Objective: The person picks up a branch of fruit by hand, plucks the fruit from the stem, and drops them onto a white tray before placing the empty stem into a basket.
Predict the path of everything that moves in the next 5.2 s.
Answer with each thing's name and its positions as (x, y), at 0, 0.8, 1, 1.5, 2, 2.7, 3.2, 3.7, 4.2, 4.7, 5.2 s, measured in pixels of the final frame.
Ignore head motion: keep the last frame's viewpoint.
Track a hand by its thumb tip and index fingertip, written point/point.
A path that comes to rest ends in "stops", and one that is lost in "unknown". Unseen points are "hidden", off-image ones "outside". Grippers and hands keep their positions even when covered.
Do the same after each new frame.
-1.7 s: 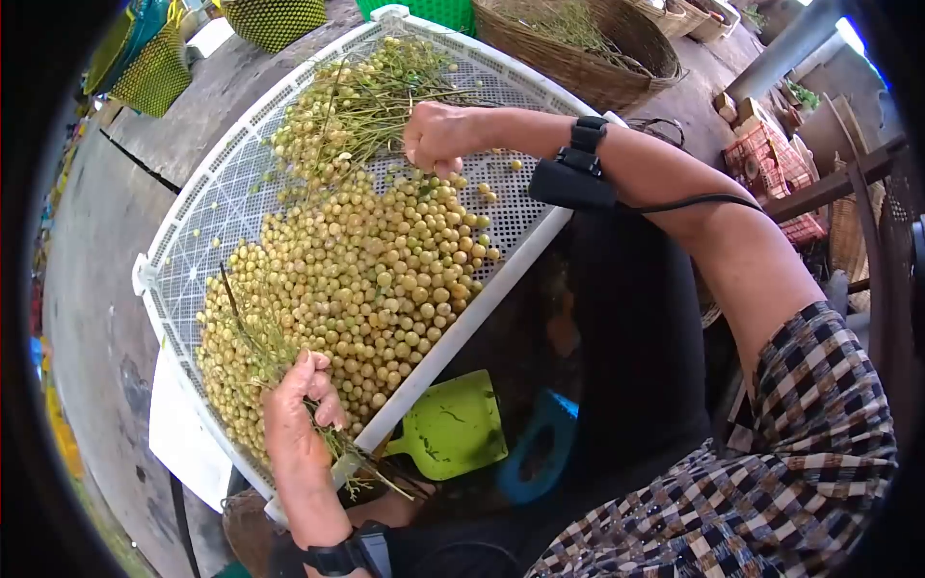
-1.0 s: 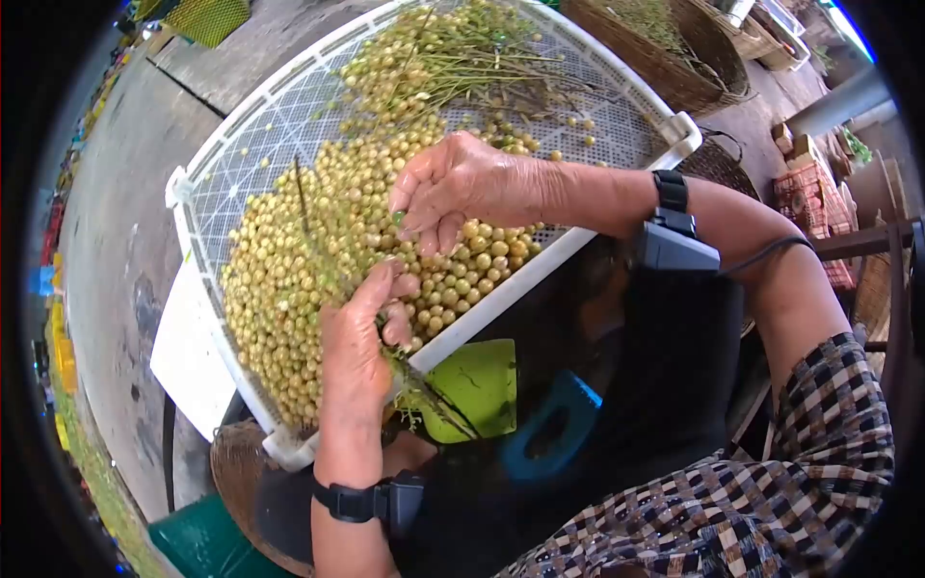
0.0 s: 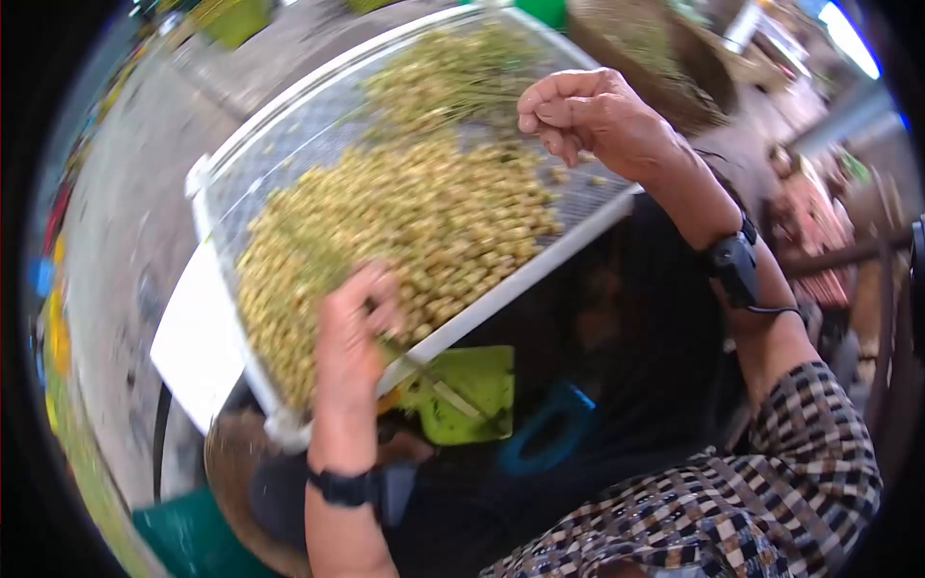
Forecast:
bundle of bare green stems: (361, 311) (381, 300) (376, 300) (397, 294) (394, 302) (395, 302) (399, 306) (400, 309) (392, 308) (386, 306) (381, 288)
small yellow-green fruit with stalk: hidden hidden hidden hidden hidden hidden (505, 155) (509, 149) (697, 172) hidden hidden
left hand: (379, 266)/(377, 272) (401, 269)/(403, 262) (394, 265)/(400, 272) (419, 256)/(421, 258) (399, 249)/(408, 262) (414, 256)/(420, 274) (419, 264)/(423, 278) (419, 267)/(424, 281) (403, 261)/(415, 278) (380, 243)/(404, 263) (355, 240)/(400, 230)
right hand: (545, 106)/(532, 115) (505, 143)/(508, 144) (507, 127)/(506, 130) (450, 242)/(453, 250) (459, 262)/(458, 265) (513, 137)/(514, 137) (524, 151)/(518, 148) (526, 144)/(526, 142) (712, 157)/(707, 155) (467, 238)/(466, 257) (395, 316)/(391, 276)

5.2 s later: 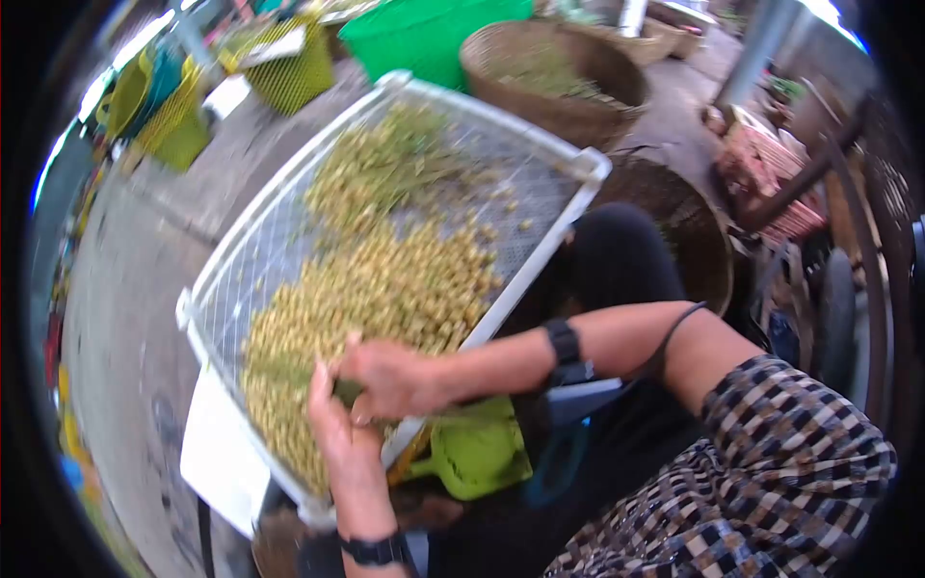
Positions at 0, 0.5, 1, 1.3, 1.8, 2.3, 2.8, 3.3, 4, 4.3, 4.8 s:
bundle of bare green stems: (347, 390) (455, 49) (528, 65) hidden hidden hidden hidden hidden hidden hidden hidden
bunch of thin fruit stems: hidden hidden hidden (347, 188) (382, 288) (379, 379) (363, 379) (362, 383) (354, 395) (374, 400) (374, 404)
branch with yellow fruit: hidden hidden hidden hidden hidden hidden hidden hidden (372, 215) (387, 308) (370, 354)
left hand: (318, 358)/(351, 341) (344, 369)/(348, 352) (347, 373)/(359, 368) (350, 383)/(364, 379) (360, 375)/(374, 368) (342, 364)/(354, 358) (355, 357)/(371, 368) (351, 359)/(368, 361) (335, 363)/(355, 363) (359, 359)/(375, 354) (359, 367)/(372, 361)
right hand: (365, 408)/(355, 378) (467, 67)/(452, 62) (441, 80)/(438, 81) (352, 173)/(346, 175) (416, 288)/(424, 287) (417, 403)/(428, 399) (365, 352)/(367, 350) (408, 283)/(417, 283) (418, 219)/(413, 228) (419, 323)/(422, 325) (399, 373)/(399, 368)

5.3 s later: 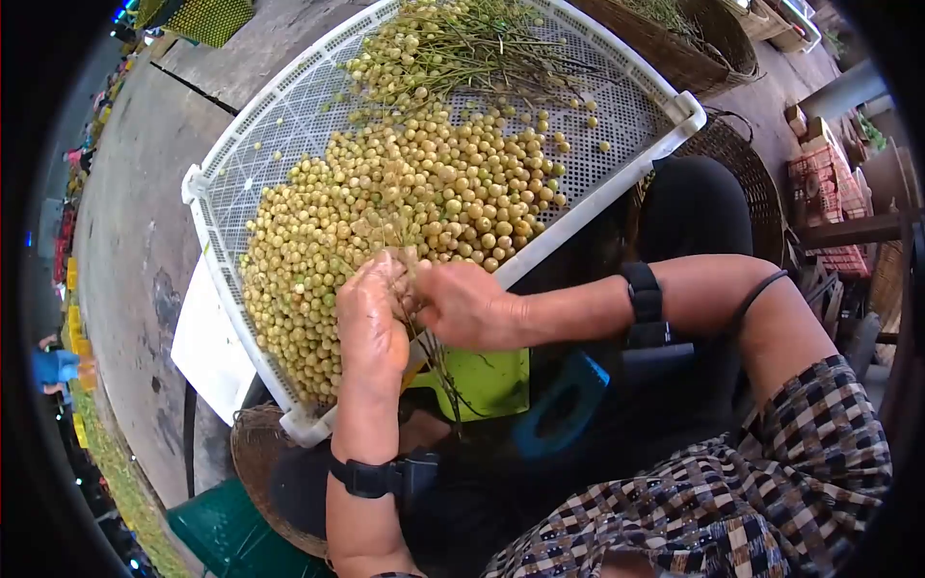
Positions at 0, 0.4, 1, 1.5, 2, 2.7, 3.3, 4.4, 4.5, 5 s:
bunch of thin fruit stems: (405, 296) (347, 281) (358, 267) (347, 274) (368, 266) (353, 273) (373, 264) (390, 267) stops
left hand: (382, 255)/(398, 251) (337, 256)/(357, 256) (374, 257)/(374, 263) (341, 255)/(353, 277) (358, 251)/(372, 276) (347, 251)/(361, 271) (361, 244)/(377, 267) (398, 264)/(390, 286) (399, 263)/(388, 286) (399, 270)/(415, 282)
right hand: (427, 311)/(437, 311) (424, 222)/(440, 227) (415, 212)/(423, 203) (418, 214)/(392, 178) (398, 237)/(361, 213) (433, 170)/(449, 183) (401, 199)/(383, 197) (407, 252)/(396, 250) (407, 247)/(398, 246) (403, 230)/(395, 228)

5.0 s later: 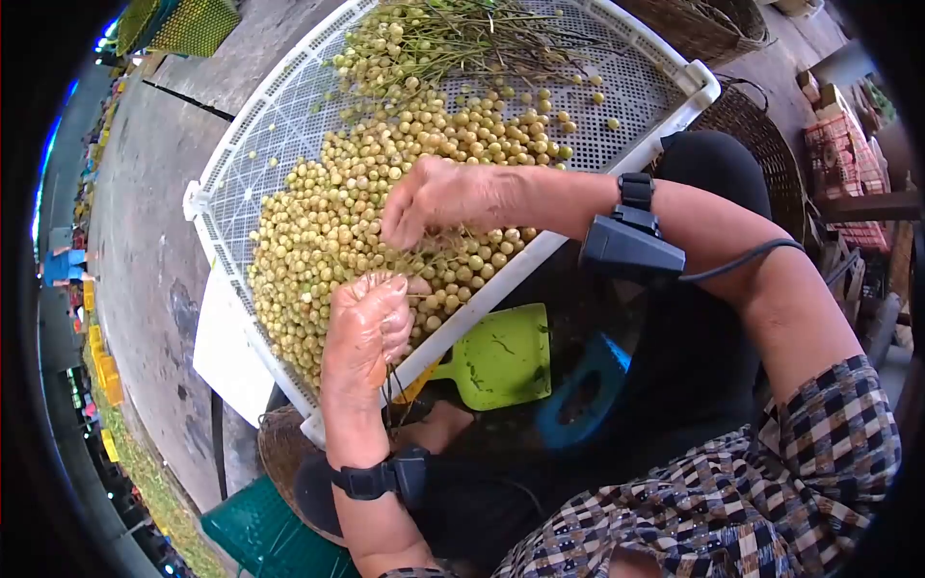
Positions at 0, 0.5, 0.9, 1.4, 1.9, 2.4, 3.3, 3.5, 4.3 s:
bunch of thin fruit stems: (387, 282) (377, 287) (359, 292) (336, 302) (342, 313) (358, 308) (355, 292) (351, 295) (358, 302)
branch with yellow fruit: hidden hidden hidden (439, 52) (396, 94) (347, 269) hidden hidden hidden
left hand: (399, 279)/(417, 291) (374, 278)/(397, 306) (351, 267)/(372, 289) (333, 269)/(360, 277) (330, 270)/(353, 275) (343, 266)/(363, 265) (378, 270)/(379, 271) (368, 274)/(368, 274) (370, 294)/(383, 291)
right hand: (399, 238)/(391, 236) (383, 240)/(377, 252) (415, 194)/(419, 205) (474, 47)/(468, 46) (445, 82)/(445, 87) (417, 321)/(395, 298) (380, 219)/(393, 217) (385, 202)/(404, 214) (392, 231)/(400, 233)

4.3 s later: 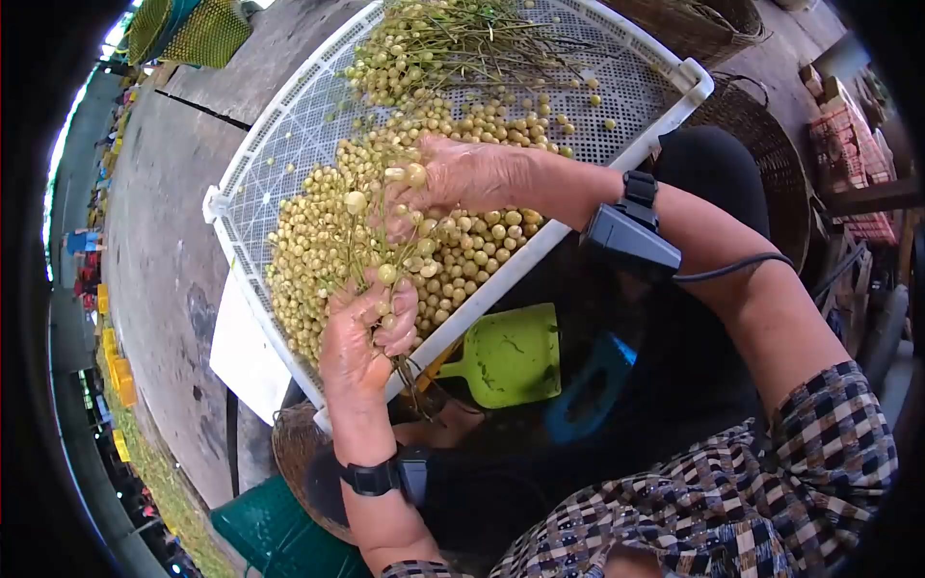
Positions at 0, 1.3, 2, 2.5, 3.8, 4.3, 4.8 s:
left hand: (380, 282)/(391, 280) (367, 271)/(365, 271) (374, 286)/(378, 281) (372, 294)/(380, 287) (373, 293)/(380, 287) (380, 287)/(382, 285) (388, 292)/(395, 293)
right hand: (400, 225)/(407, 227) (636, 55)/(655, 58) (413, 177)/(434, 178) (452, 147)/(434, 142) (423, 159)/(421, 156) (422, 138)/(419, 140) (403, 186)/(418, 184)

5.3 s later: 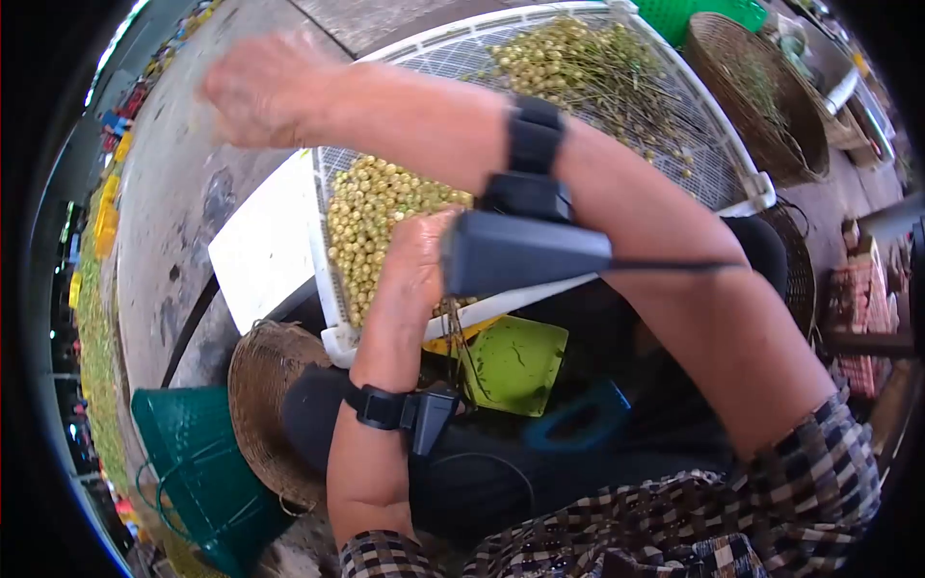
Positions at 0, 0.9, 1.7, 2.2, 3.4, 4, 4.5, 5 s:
bunch of thin fruit stems: (452, 315) (466, 219) (479, 218) (481, 211) (453, 216) (448, 224) (419, 222) (420, 222)
left hand: (454, 197)/(456, 191) (483, 208)/(487, 207) (495, 206)/(496, 209) (507, 208)/(495, 214) (470, 204)/(464, 212) (469, 211)/(467, 219) (425, 195)/(434, 217) (425, 196)/(439, 219)
right hand: (234, 115)/(234, 105) (528, 194)/(519, 192) (571, 173)/(569, 172) (533, 195)/(533, 197) (528, 203)/(523, 205) (527, 192)/(540, 210) (418, 19)/(409, 28) (494, 152)/(498, 162)

